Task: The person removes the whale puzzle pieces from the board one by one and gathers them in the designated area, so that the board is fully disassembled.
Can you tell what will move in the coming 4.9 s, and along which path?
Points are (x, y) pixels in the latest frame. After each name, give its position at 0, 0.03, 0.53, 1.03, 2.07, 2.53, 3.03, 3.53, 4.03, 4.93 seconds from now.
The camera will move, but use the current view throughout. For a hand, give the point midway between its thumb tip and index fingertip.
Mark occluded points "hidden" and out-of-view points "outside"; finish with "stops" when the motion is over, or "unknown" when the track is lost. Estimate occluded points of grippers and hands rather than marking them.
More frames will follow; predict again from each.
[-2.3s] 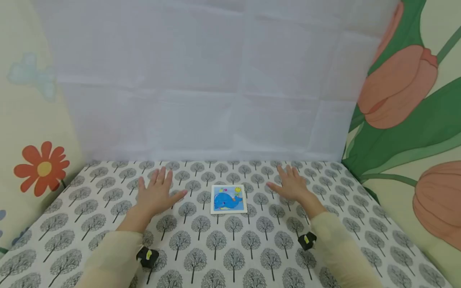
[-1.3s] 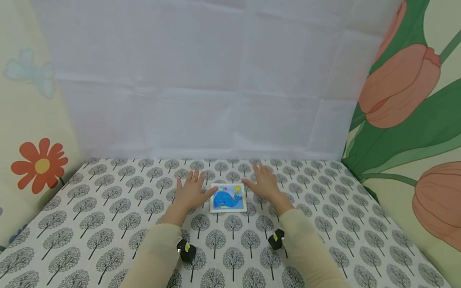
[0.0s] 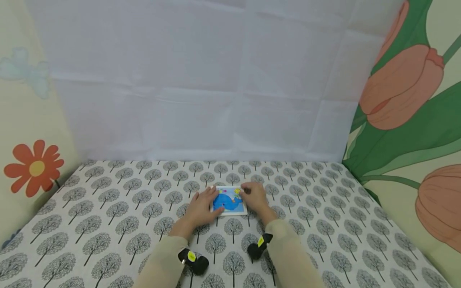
puzzle piece with yellow sun: (237, 191) (237, 191) (237, 191) (237, 191) (237, 191) (237, 191) (238, 190) (238, 188) (237, 189) (244, 184)
left hand: (207, 197) (207, 197) (207, 198) (208, 199) (214, 200) (217, 202) unknown

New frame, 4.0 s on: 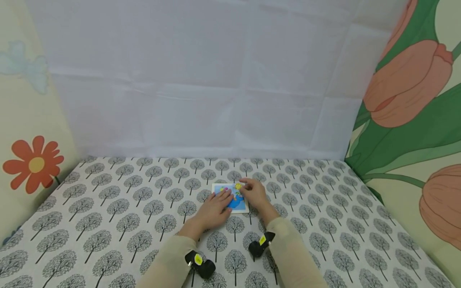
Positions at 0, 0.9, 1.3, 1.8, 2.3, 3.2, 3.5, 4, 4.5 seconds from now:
puzzle piece with yellow sun: (238, 186) (246, 182) (257, 180) (273, 180) (289, 181) (299, 184) stops
right hand: (225, 183) (233, 179) (245, 178) (260, 177) (275, 177) (287, 180) stops

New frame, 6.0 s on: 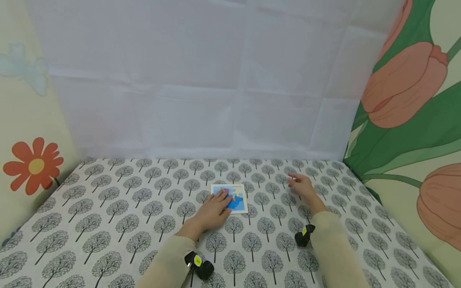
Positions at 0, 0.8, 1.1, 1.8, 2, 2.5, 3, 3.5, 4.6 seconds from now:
right hand: (273, 175) (238, 177) (229, 178) (221, 185) stops

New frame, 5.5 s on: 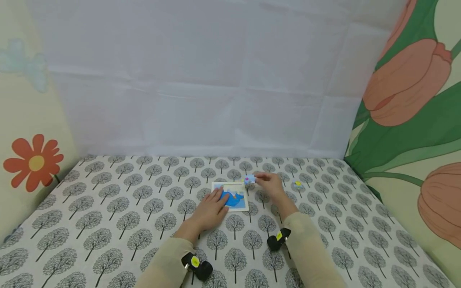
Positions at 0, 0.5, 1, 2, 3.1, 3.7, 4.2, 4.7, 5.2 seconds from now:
puzzle piece with pink spot: (249, 180) (263, 178) (276, 176) (284, 179) (283, 182) stops
right hand: (240, 177) (254, 175) (266, 173) (274, 177) (274, 180) (274, 179) (274, 177) (272, 174) (258, 173)

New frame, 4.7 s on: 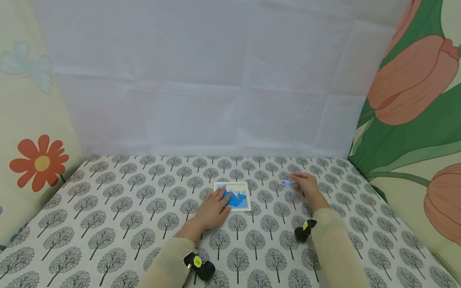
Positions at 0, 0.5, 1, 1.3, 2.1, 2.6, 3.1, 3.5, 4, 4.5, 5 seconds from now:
right hand: (275, 174) (260, 173) (243, 174) (231, 174) (215, 180) (213, 182) stops

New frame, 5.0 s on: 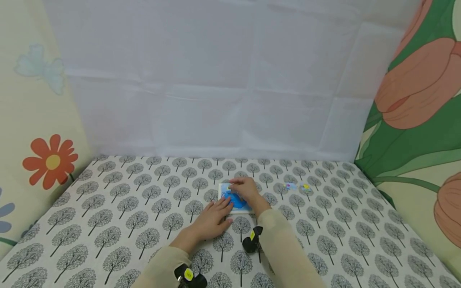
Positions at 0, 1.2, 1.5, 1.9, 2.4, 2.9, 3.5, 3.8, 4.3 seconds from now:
light blue corner puzzle piece: (226, 188) (238, 182) (245, 180) (254, 179) (269, 176) (274, 178) (274, 184) stops
right hand: (215, 183) (227, 176) (233, 175) (243, 173) (257, 171) (261, 174) (261, 178) stops

